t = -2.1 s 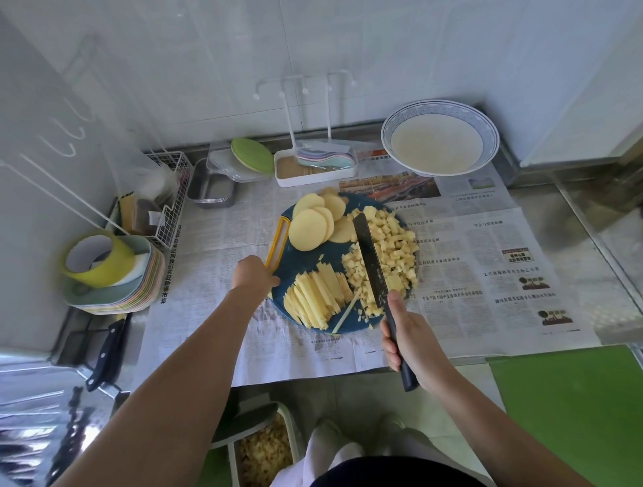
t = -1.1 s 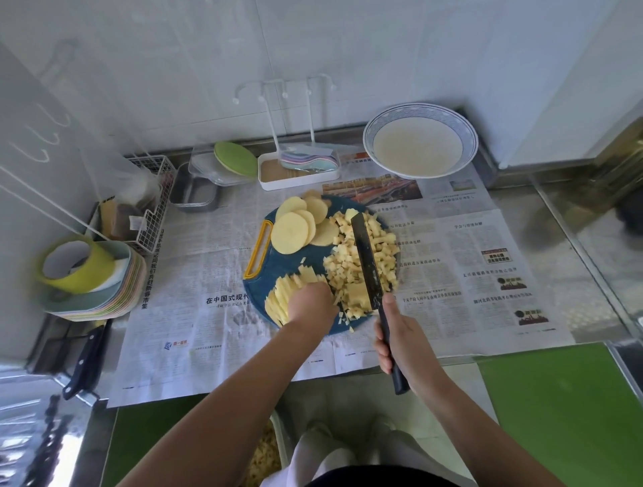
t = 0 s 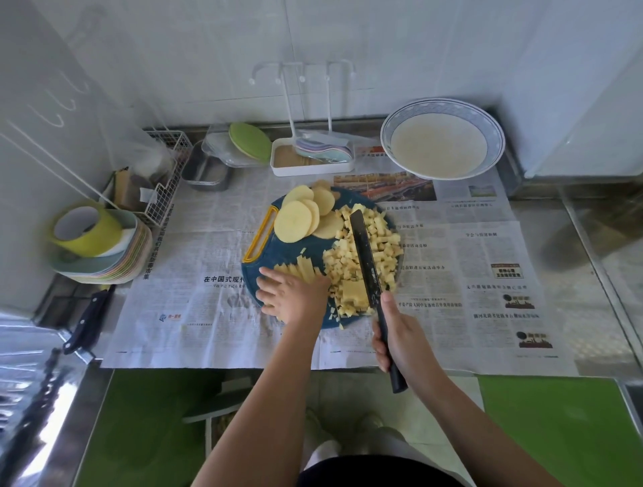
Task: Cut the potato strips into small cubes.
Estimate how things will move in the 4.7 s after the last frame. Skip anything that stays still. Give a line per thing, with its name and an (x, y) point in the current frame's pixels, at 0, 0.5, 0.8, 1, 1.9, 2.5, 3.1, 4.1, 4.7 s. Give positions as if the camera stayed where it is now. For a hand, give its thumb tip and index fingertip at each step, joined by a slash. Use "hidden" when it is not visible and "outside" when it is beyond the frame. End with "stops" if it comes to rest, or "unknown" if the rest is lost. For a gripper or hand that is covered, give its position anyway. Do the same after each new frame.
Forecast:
black kitchen knife: (375, 297) (373, 295) (365, 299) (356, 306) (317, 304) (308, 306) (313, 305) (317, 315) (320, 310)
bunch of potato strips: (298, 286) (296, 283) (298, 278) (297, 277) (281, 278) (283, 276) (287, 277) (293, 285) (296, 285)
left hand: (324, 276)/(256, 272) (331, 275)/(271, 259) (316, 290)/(287, 245) (303, 301)/(301, 246) (309, 302)/(303, 233) (296, 305)/(264, 248) (300, 304)/(278, 247) (305, 301)/(289, 261) (306, 312)/(293, 252)
right hand: (382, 294)/(374, 339) (380, 292)/(373, 337) (369, 297)/(365, 342) (356, 305)/(360, 351) (312, 307)/(317, 351) (308, 304)/(312, 347) (313, 305)/(317, 349) (317, 316)/(323, 359) (321, 313)/(331, 353)

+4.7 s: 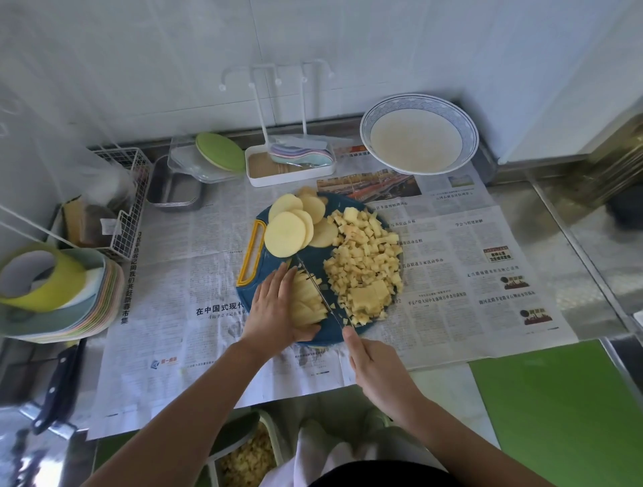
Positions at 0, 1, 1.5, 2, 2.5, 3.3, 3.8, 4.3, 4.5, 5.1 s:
black kitchen knife: (343, 326) (336, 328) (332, 325) (341, 325) (346, 314) (329, 329) (333, 321) (343, 323) (341, 320) (323, 334)
left hand: (317, 328)/(292, 267) (318, 330)/(291, 280) (319, 327)/(289, 276) (320, 325)/(294, 274) (319, 326)/(297, 267) (319, 317)/(290, 278) (318, 317)/(290, 278) (316, 317)/(291, 274) (308, 299)/(288, 274) (293, 293)/(286, 288)
right hand: (346, 330)/(363, 370) (337, 329)/(350, 376) (332, 320)/(345, 362) (340, 315)/(342, 359) (343, 308)/(365, 352) (328, 331)/(344, 376) (328, 312)/(348, 356) (340, 321)/(352, 366) (341, 320)/(351, 365) (326, 337)/(340, 379)

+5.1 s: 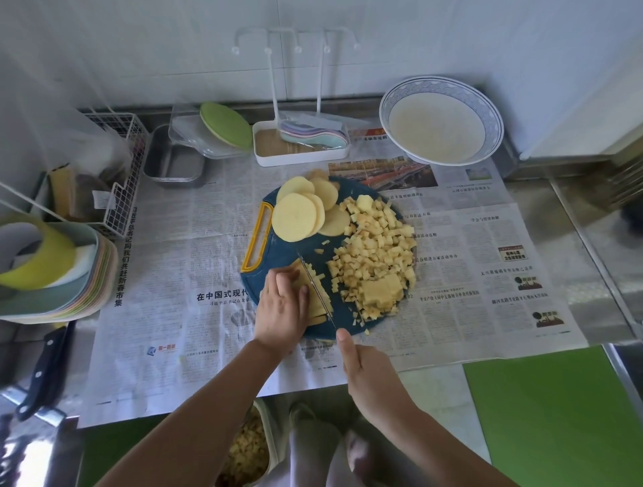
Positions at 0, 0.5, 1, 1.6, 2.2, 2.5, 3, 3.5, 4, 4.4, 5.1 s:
black kitchen knife: (337, 329) (329, 313) (349, 314) (327, 328) (320, 305) (340, 310) (349, 320) (340, 310) (351, 305) (329, 319) (322, 309)
bunch of potato strips: (304, 295) (301, 294) (304, 297) (299, 301) (295, 299) (299, 300) (299, 301) (298, 294) (298, 295) (292, 301) (291, 297)
left hand: (303, 283)/(295, 278) (302, 279)/(297, 276) (295, 281)/(292, 280) (289, 281)/(290, 283) (290, 278)/(292, 283) (289, 279)/(290, 278) (288, 279)/(291, 277) (292, 275)/(295, 277) (291, 275)/(294, 275) (283, 279)/(284, 282) (284, 279)/(287, 285)
right hand: (341, 334)/(353, 377) (326, 311)/(340, 353) (350, 310)/(361, 356) (330, 334)/(347, 375) (319, 305)/(333, 344) (341, 316)/(348, 363) (351, 319)/(353, 366) (339, 311)/(352, 353) (352, 306)/(370, 352) (333, 326)/(357, 371) (324, 308)/(339, 347)

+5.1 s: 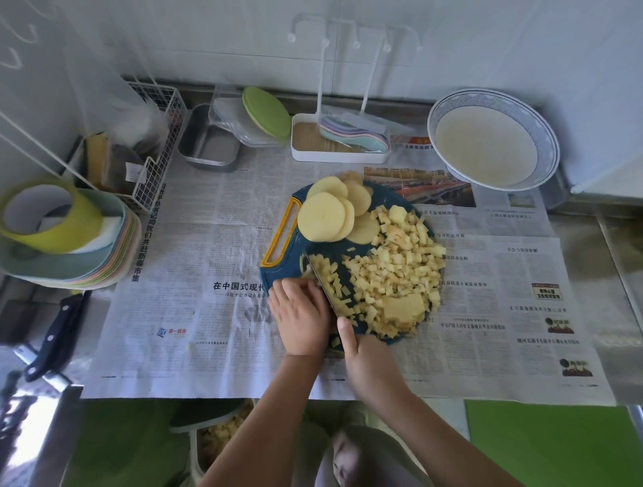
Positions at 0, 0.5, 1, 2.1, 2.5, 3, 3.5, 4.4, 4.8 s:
black kitchen knife: (340, 319) (363, 323) (362, 341) (334, 329) (338, 316) (366, 327) (377, 334) (409, 337) (408, 345)
left hand: (305, 282)/(306, 288) (295, 282)/(303, 285) (304, 263)/(318, 262) (298, 278)/(302, 286) (298, 278)/(302, 284) (316, 338)/(300, 327) (325, 358)/(310, 347) (334, 359)/(335, 354) (336, 365)/(336, 357)
right hand: (341, 319)/(352, 362) (367, 316)/(376, 368) (368, 345)/(368, 396) (332, 335)/(343, 374) (339, 308)/(358, 354) (369, 316)/(376, 372) (380, 327)/(383, 382) (416, 335)/(413, 388) (415, 344)/(414, 398)

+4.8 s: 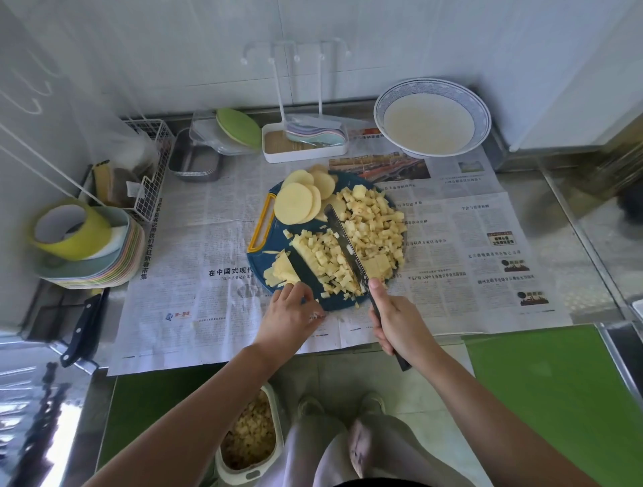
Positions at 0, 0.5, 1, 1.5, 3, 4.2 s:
black kitchen knife: (365, 284) (366, 286) (363, 284) (370, 281) (376, 275) (350, 281)
left hand: (320, 324)/(318, 315) (312, 324)/(312, 315) (308, 328)/(307, 323) (295, 307)/(293, 304) (306, 268)/(303, 263) (272, 249)/(275, 250)
right hand: (368, 280)/(377, 328) (368, 282)/(375, 328) (366, 280)/(373, 327) (374, 279)/(379, 324) (378, 276)/(381, 320) (352, 281)/(362, 326)

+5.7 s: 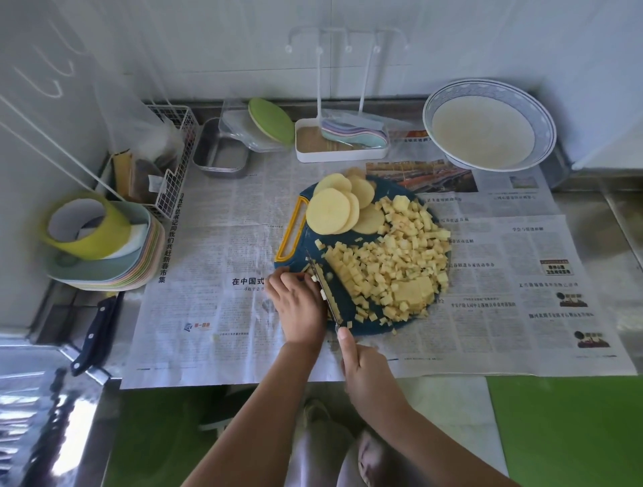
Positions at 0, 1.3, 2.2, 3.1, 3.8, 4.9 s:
black kitchen knife: (340, 327) (352, 309) (361, 316) (338, 323) (346, 305) (335, 301)
left hand: (303, 275)/(304, 282) (323, 269)/(310, 271) (306, 271)/(307, 263) (304, 287)/(300, 284) (303, 304)/(296, 291) (306, 297)/(302, 293)
right hand: (338, 333)/(347, 378) (353, 305)/(362, 353) (365, 307)/(368, 356) (339, 314)/(359, 363) (344, 293)/(357, 341) (337, 294)/(360, 338)

